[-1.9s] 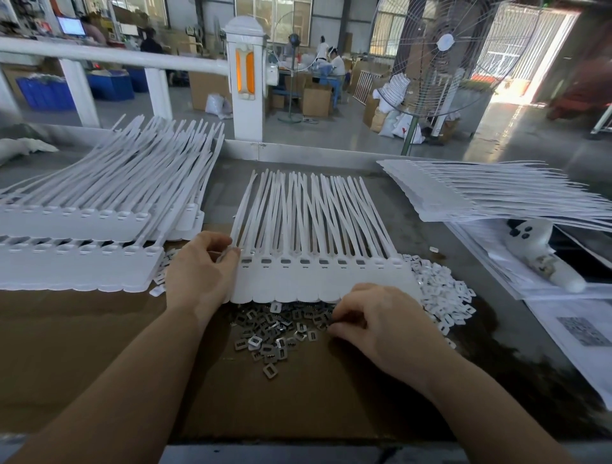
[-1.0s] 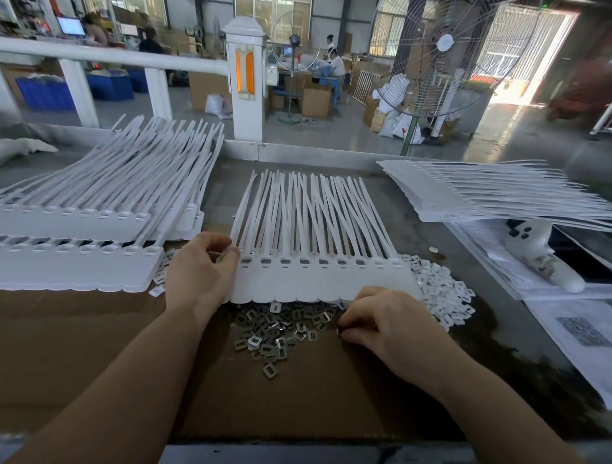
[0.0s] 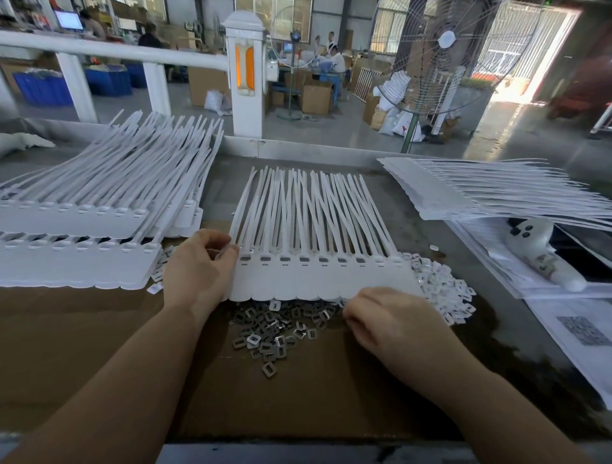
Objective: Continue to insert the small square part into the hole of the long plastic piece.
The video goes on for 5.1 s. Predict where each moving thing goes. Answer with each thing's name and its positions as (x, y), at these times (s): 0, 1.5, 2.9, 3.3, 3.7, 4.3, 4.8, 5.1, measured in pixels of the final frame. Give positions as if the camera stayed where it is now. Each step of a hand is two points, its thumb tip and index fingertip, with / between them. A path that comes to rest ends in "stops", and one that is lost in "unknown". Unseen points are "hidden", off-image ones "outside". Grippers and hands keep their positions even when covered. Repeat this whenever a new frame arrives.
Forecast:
small square metal clip: hidden (343, 325) (391, 252) (380, 256) stops
right hand: (353, 324)/(355, 324) (346, 315)/(340, 314) (393, 243)/(389, 247) (381, 247)/(376, 253) (385, 246)/(377, 246) (347, 312)/(343, 307) (346, 307)/(346, 305) (351, 309)/(349, 301)

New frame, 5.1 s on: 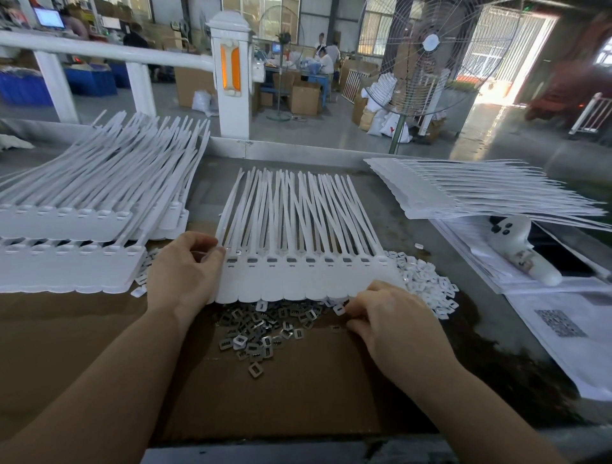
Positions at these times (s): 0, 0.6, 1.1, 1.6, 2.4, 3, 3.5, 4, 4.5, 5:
small square metal clip: hidden (346, 323) (385, 262) (387, 252) (382, 258) (385, 257) stops
small square white plastic insert: hidden hidden hidden hidden hidden hidden hidden (340, 310) (345, 293) (287, 253)
left hand: (222, 243)/(216, 239) (222, 242)/(217, 238) (223, 242)/(217, 237) (222, 243)/(216, 237) (223, 242)/(217, 237) (223, 243)/(216, 238) (225, 243)/(221, 238) (227, 244)/(222, 237) (227, 243)/(222, 236) (237, 245)/(234, 239)
right hand: (338, 307)/(336, 300) (340, 307)/(344, 305) (383, 265)/(381, 260) (393, 246)/(384, 248) (385, 253)/(378, 256) (393, 249)/(381, 249) (374, 267)/(364, 263) (333, 297)/(341, 298) (342, 284)/(342, 286) (285, 252)/(287, 248)

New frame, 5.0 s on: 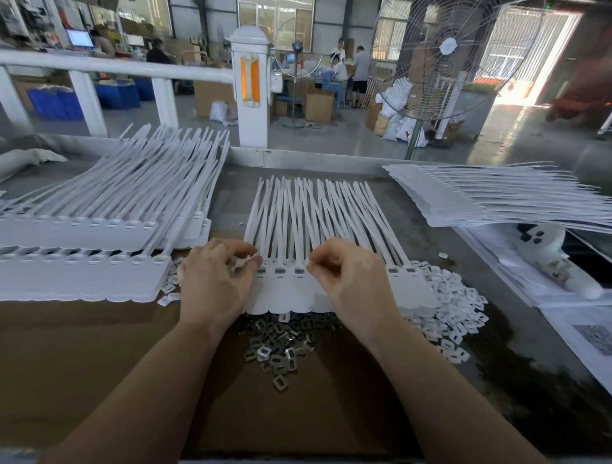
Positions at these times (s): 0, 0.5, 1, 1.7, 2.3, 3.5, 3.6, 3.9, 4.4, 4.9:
small square white plastic insert: (309, 263) (292, 267) (255, 251) (240, 253) (247, 264) (247, 267) (246, 267) (243, 263) hidden hidden
left hand: (259, 255)/(256, 249) (293, 270)/(294, 261) (253, 249)/(262, 242) (234, 246)/(242, 242) (247, 255)/(251, 254) (249, 263)/(247, 261) (248, 262)/(248, 261) (241, 255)/(246, 250) (284, 271)/(288, 267) (288, 315)/(295, 310)
right hand: (308, 263)/(309, 258) (295, 274)/(296, 268) (315, 265)/(313, 263) (323, 274)/(317, 268) (327, 271)/(320, 267) (326, 271)/(320, 267) (326, 272)/(320, 268) (333, 269)/(323, 264) (352, 263)/(338, 249) (343, 265)/(334, 257)

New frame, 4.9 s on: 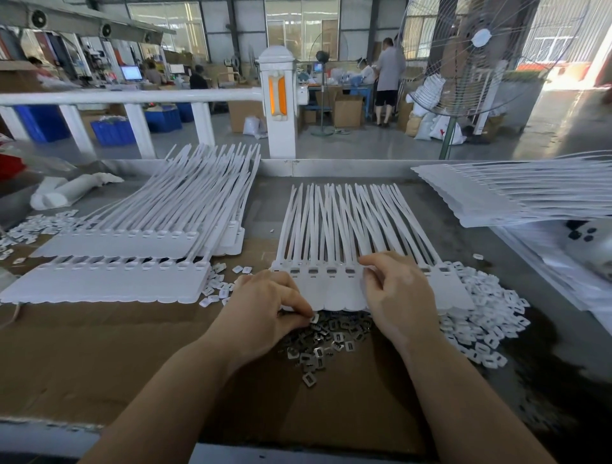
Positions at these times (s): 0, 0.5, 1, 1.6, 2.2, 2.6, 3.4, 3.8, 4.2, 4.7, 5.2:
white plastic seal-tie strip: (359, 257) (359, 257) (359, 257) (359, 257) (358, 253) (356, 249) (358, 246) (356, 243) (358, 233) (358, 233) (357, 239)
small square white plastic insert: (315, 318) (314, 314) (292, 282) (237, 278) hidden hidden hidden hidden hidden hidden hidden
left hand: (316, 316)/(322, 311) (322, 310)/(320, 304) (295, 281)/(296, 287) (237, 268)/(238, 266) (296, 304)/(300, 293) (284, 268)/(287, 267) (257, 282)/(264, 277) (256, 277)/(260, 272) (270, 272)/(273, 261) (320, 278)/(329, 262) (346, 302)/(359, 299)
right hand: (369, 268)/(360, 260) (338, 279)/(343, 261) (336, 285)/(341, 258) (326, 304)/(334, 256) (327, 291)/(334, 258) (338, 290)/(338, 266) (340, 284)/(346, 247) (338, 279)/(348, 255) (356, 269)/(365, 256) (376, 278)/(370, 250) (363, 277)/(354, 249)

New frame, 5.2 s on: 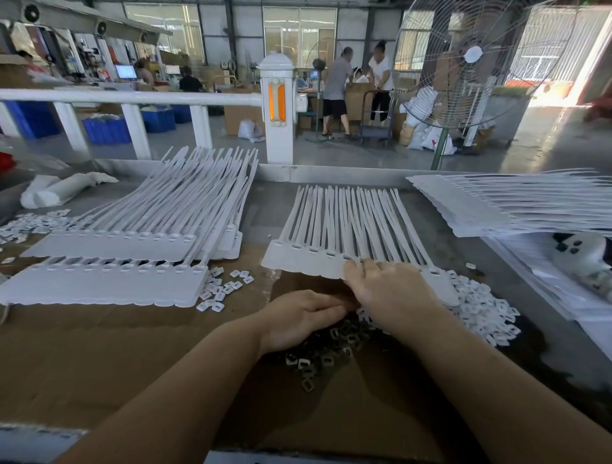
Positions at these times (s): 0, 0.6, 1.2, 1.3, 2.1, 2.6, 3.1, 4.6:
white plastic seal-tie strip: (355, 246) (353, 251) (356, 252) (355, 252) (354, 258) stops
small square white plastic insert: hidden hidden hidden hidden (313, 324) (316, 324) (313, 280) (350, 275)
left hand: (344, 308)/(356, 306) (339, 292)/(359, 302) (276, 256)/(281, 244) (273, 259)/(279, 246) (316, 320)/(324, 314) (321, 330)/(328, 323) (315, 288)/(314, 283) (347, 279)/(352, 268)
right hand: (361, 284)/(352, 256) (345, 289)/(349, 280) (363, 268)/(358, 267) (363, 267)/(358, 266) (365, 281)/(362, 274) (365, 281)/(362, 274) (367, 280)/(364, 272) (351, 278)/(348, 277)

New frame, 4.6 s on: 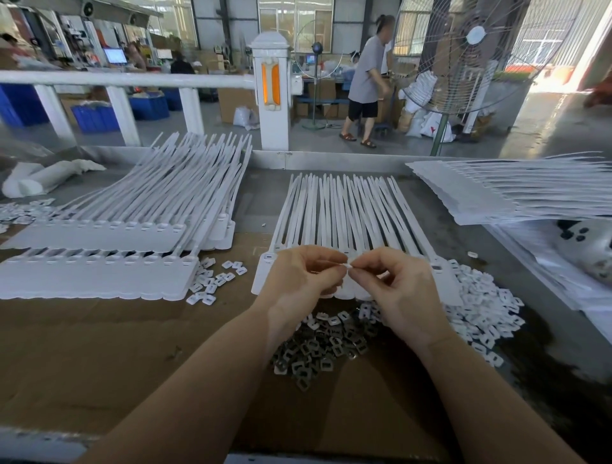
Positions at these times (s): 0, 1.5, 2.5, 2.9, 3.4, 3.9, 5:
small square white plastic insert: (347, 266) (305, 247) (288, 256) (289, 257) (290, 258) hidden hidden
left hand: (345, 269)/(349, 259) (301, 250)/(306, 241) (287, 247)/(292, 249) (288, 252)/(292, 251) (284, 248)/(293, 249) (267, 258)/(291, 248) (368, 272)/(367, 263)
right hand: (349, 268)/(345, 268) (359, 260)/(361, 279) (349, 271)/(354, 284) (349, 271)/(355, 284) (355, 271)/(359, 282) (355, 276)/(358, 281) (362, 262)/(354, 269)

